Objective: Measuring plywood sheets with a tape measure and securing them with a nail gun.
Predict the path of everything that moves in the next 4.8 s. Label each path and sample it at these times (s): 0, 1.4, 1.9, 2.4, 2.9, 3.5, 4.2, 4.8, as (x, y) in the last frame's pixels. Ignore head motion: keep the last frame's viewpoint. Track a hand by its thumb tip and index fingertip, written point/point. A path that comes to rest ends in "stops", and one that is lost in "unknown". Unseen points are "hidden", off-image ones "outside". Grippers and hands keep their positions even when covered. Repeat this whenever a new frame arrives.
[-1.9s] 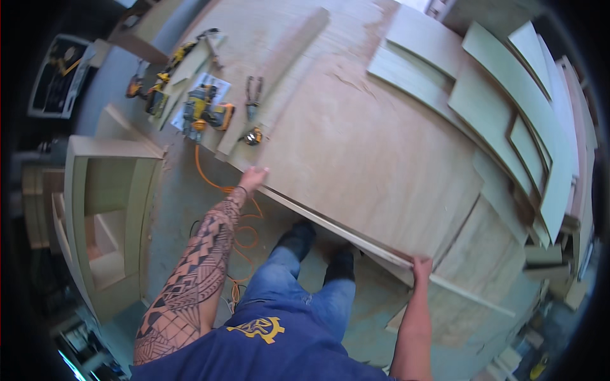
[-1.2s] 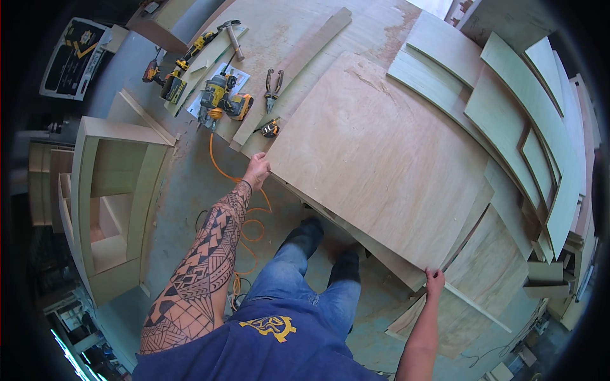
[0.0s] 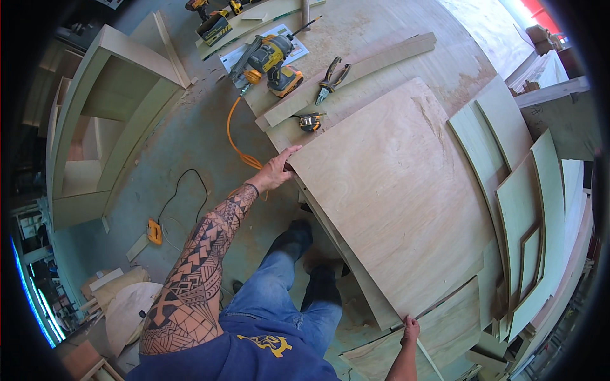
long thin wooden strip: (427, 356) (423, 351) (421, 352) (420, 347) (418, 342) (429, 348) (431, 350) (426, 347)
left hand: (294, 175)/(300, 148) (298, 166)/(295, 152) (300, 164)/(294, 153) (295, 163)/(295, 153) (293, 165)/(292, 157) (290, 167)/(290, 160) (290, 164)/(288, 157) (295, 170)/(294, 159)

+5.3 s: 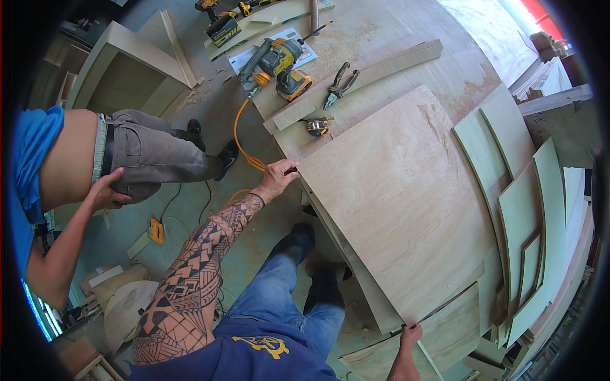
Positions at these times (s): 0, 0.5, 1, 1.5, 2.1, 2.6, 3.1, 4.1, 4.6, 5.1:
large square plywood sheet: (396, 198) (399, 201) (404, 200) (403, 201) (404, 192) (404, 188) (400, 196) stops
left hand: (297, 175)/(297, 165) (298, 174)/(297, 165) (300, 174)/(298, 166) (300, 175)/(299, 167) (315, 167)/(310, 163) (315, 173)/(315, 169) (311, 174)/(308, 167) (305, 178)/(305, 170) (308, 179)/(308, 174) (299, 180)/(300, 174)
right hand: (404, 325)/(411, 326) (404, 326)/(411, 325) (406, 322)/(415, 321) (408, 329)/(416, 327) (410, 283)/(422, 277) (384, 274)/(408, 261) (372, 280)/(400, 266) (362, 257)/(388, 234) (363, 257)/(392, 235) (406, 291)/(425, 303)

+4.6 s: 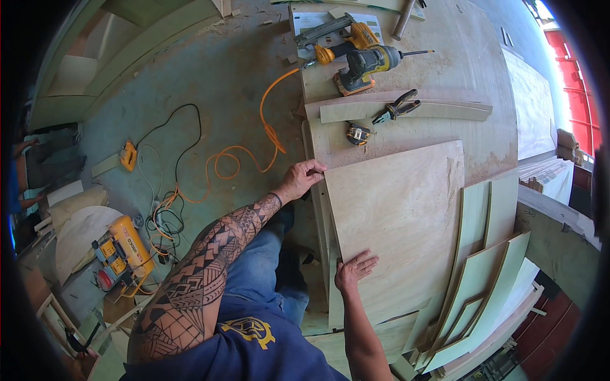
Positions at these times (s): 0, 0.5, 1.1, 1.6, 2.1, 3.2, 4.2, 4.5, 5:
long thin wooden strip: hidden hidden (370, 358) (369, 359) hidden (357, 332) (343, 307) (343, 307) (359, 345)
right hand: (339, 260)/(372, 252) (360, 297)/(370, 311) (352, 318)/(356, 322) (353, 318)/(358, 322) (352, 317)/(354, 322) (359, 320)/(369, 322) (328, 199)/(348, 177) unknown

